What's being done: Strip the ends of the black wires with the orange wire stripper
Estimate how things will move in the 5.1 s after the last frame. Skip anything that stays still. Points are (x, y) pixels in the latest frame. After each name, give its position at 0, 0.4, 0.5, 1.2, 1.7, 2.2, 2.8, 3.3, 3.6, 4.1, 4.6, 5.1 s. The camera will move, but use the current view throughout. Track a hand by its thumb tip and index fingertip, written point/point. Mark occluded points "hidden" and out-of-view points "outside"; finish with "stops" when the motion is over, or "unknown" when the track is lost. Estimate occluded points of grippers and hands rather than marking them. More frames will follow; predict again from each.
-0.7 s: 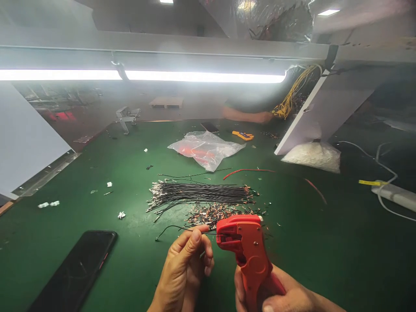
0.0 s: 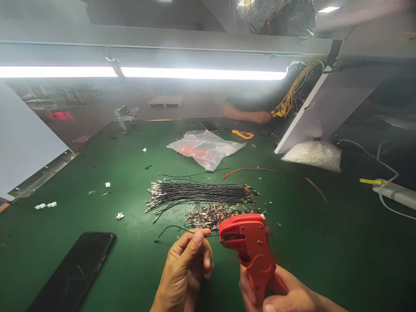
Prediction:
orange wire stripper: (257, 258) (258, 258) (258, 258) (257, 257) (256, 259) (249, 265) (248, 262) (246, 262) (248, 264) (250, 262) (253, 267) (252, 263)
single black wire: (183, 229) (183, 227) (183, 228) (180, 233) (180, 233) (177, 240) (176, 236) (173, 236) (170, 238) stops
left hand: (204, 230)/(211, 234) (203, 229)/(210, 235) (203, 231)/(210, 235) (208, 233)/(210, 244) (209, 234)/(203, 257) (205, 229)/(205, 257) (205, 229)/(199, 257) (202, 227)/(199, 253) (204, 230)/(198, 258) (205, 233)/(198, 261) stops
right hand: outside/(256, 302) outside/(257, 305) outside/(257, 306) outside/(266, 308) outside outside outside/(247, 306) outside/(247, 309) outside/(248, 311) outside/(250, 310) outside outside

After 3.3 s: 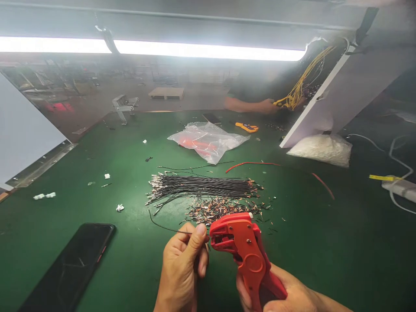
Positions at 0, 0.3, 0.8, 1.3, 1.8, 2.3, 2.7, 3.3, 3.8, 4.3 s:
orange wire stripper: (250, 258) (253, 260) (255, 258) (259, 264) (257, 260) (258, 258) (263, 266) (264, 269) (263, 266) (261, 262)
left hand: (205, 222)/(201, 248) (207, 225)/(200, 253) (208, 228)/(200, 256) (209, 227)/(198, 256) (211, 230)/(198, 259) (210, 229)/(198, 257) (212, 231)/(198, 258) (213, 232)/(200, 259) (212, 232)/(199, 257) (210, 230)/(200, 253)
right hand: outside/(251, 306) outside/(252, 309) outside/(254, 307) outside outside outside outside outside outside outside

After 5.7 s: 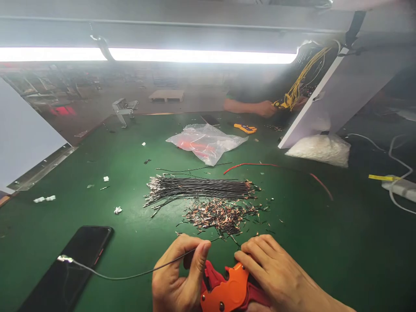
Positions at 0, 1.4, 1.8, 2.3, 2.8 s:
left hand: (209, 240)/(209, 254) (230, 262)/(235, 285) (225, 262)/(232, 275) stops
right hand: (238, 308)/(234, 262) (258, 247)/(256, 259) (255, 233)/(254, 239) (251, 236)/(252, 247) (260, 242)/(268, 262)

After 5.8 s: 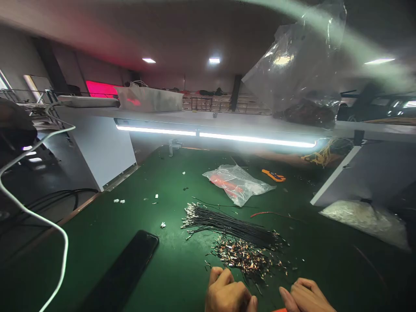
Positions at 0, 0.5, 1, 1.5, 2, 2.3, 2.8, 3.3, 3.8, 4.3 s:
orange wire stripper: (280, 310) (280, 310) outside outside (282, 266) (278, 271) (267, 280) (257, 282) (257, 283) (259, 279)
single black wire: hidden (225, 258) (202, 251) (192, 268) (205, 284) (209, 289) (212, 297) (211, 303) (215, 307) (219, 309)

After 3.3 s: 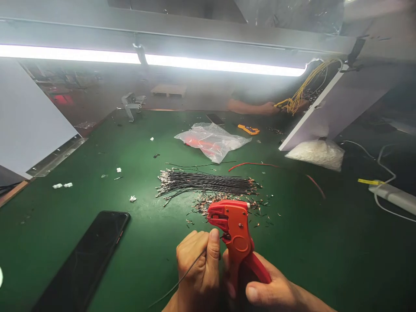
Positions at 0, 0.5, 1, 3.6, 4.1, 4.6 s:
orange wire stripper: (239, 242) (240, 240) (238, 236) (255, 212) (254, 213) (264, 205)
single black wire: (188, 270) (193, 272) (198, 272) (208, 264) stops
left hand: (211, 236)/(216, 263) (213, 237)/(219, 265) (217, 242)/(222, 269) unknown
right hand: (250, 295)/(235, 293) (247, 274)/(236, 281) (246, 261)/(241, 275) (265, 245)/(249, 232) (264, 247)/(247, 235) (280, 232)/(260, 217)

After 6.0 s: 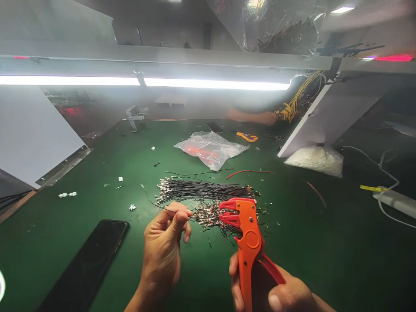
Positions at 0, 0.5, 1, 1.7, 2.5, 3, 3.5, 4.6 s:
orange wire stripper: (250, 238) (250, 249) (250, 257) (248, 261) (252, 250) (251, 255) (253, 254) (248, 253)
single black wire: (168, 210) (182, 212) (184, 213) (183, 213) (185, 215) (185, 217) (185, 216) (182, 216)
left hand: (189, 211)/(191, 218) (189, 211)/(193, 224) (193, 212)/(193, 228) (192, 212)/(192, 227) (203, 220)/(204, 227) (203, 219)/(199, 236) (202, 218)/(200, 235) (210, 220)/(200, 237)
right hand: (277, 310)/(231, 272) outside/(234, 292) outside/(234, 302) outside/(235, 302) outside/(249, 302) outside/(246, 305) outside/(251, 305) outside/(242, 300)

